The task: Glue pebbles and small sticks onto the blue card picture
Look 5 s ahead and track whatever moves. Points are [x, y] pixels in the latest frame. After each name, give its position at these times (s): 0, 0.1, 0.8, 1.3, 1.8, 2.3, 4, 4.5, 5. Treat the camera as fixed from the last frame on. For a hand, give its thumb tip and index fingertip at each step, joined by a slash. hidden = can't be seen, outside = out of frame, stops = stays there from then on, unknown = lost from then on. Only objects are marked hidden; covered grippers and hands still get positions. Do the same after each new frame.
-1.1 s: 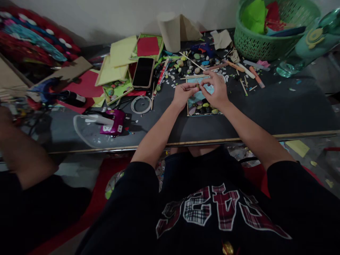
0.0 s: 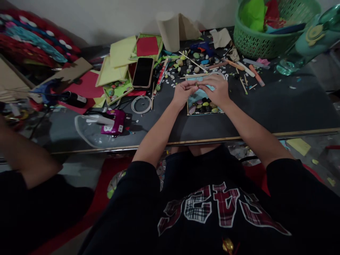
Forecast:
small yellow-green pebble: [197, 84] [198, 84] [200, 85] [199, 91] hidden hidden [199, 92] stops
left hand: [200, 87]/[198, 83] [201, 88]/[198, 83] [201, 85]/[200, 82] [201, 91]/[202, 89] [201, 94]/[203, 92] [201, 94]/[203, 92] [193, 89]/[197, 88] stops
right hand: [198, 87]/[197, 86] [198, 86]/[197, 87] [203, 83]/[200, 87] [223, 66]/[218, 66] [234, 61]/[228, 52] unknown

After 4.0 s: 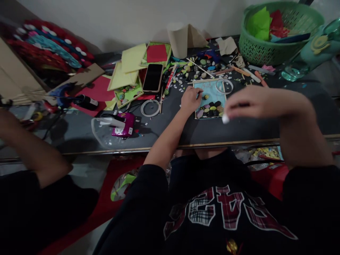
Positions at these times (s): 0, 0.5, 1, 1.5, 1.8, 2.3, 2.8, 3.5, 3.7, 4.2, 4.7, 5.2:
thin white tape roll: [224, 86] [224, 86] [224, 86] [224, 86] [219, 83] [207, 80] [215, 83] [224, 78] [227, 79] stops
left hand: [200, 93]/[203, 92] [200, 94]/[204, 93] [201, 94]/[204, 93] [201, 94]/[204, 93] [202, 91]/[204, 87] [206, 89]/[206, 82] [208, 90]/[206, 90] [202, 88]/[204, 90] [204, 88]/[206, 91] [202, 85]/[206, 86] [205, 98]/[206, 96] [204, 98]/[205, 97]

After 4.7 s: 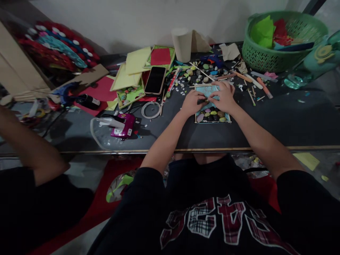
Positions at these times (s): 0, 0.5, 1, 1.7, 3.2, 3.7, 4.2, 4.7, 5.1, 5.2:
small yellow-green pebble: [207, 101] [206, 100] [207, 101] [208, 92] stops
left hand: [206, 103]/[207, 101] [205, 103]/[206, 101] [205, 103]/[208, 100] [208, 94]/[207, 91] [207, 96]/[206, 92] [208, 96]/[207, 91] stops
right hand: [205, 98]/[210, 101] [204, 99]/[209, 100] [209, 99]/[211, 96] [207, 95]/[204, 89] [206, 99]/[206, 97] stops

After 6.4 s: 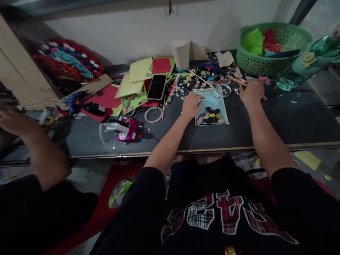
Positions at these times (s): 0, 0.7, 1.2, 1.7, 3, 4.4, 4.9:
left hand: [203, 100]/[203, 98] [169, 83]/[157, 85] [170, 79]/[157, 85] [167, 80]/[163, 80] [145, 91]/[152, 90] [196, 100]/[203, 98] [198, 102]/[204, 100]
right hand: [239, 86]/[241, 83] [222, 91]/[221, 90] [214, 96]/[212, 96] [206, 105]/[206, 104] [204, 110]/[206, 109] [208, 107]/[202, 106] [208, 108]/[206, 106]

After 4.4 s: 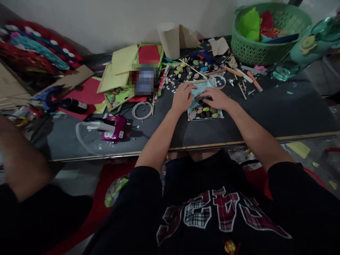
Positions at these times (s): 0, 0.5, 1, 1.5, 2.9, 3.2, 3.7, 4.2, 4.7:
left hand: [190, 93]/[197, 90] [191, 95]/[198, 93] [200, 93]/[199, 85] [199, 91]/[199, 85] [200, 94]/[199, 93] [201, 94]/[200, 94] [199, 92]/[200, 89] [200, 94]/[198, 95] [198, 92]/[196, 91]
right hand: [203, 101]/[196, 100] [202, 101]/[200, 100] [197, 89]/[197, 89] [201, 88]/[196, 88] [201, 93]/[196, 94] [202, 93]/[196, 92] [202, 90]/[194, 89] [199, 93]/[196, 94] [202, 88]/[195, 89]

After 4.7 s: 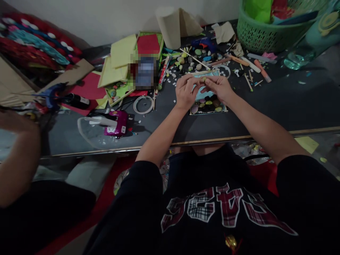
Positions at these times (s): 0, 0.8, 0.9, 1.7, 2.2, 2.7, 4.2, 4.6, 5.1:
right hand: [205, 79]/[197, 81] [204, 81]/[198, 84] [204, 80]/[198, 83] [203, 81]/[199, 86] [202, 80]/[198, 85] [202, 77]/[198, 81] [198, 83]/[199, 80] stops

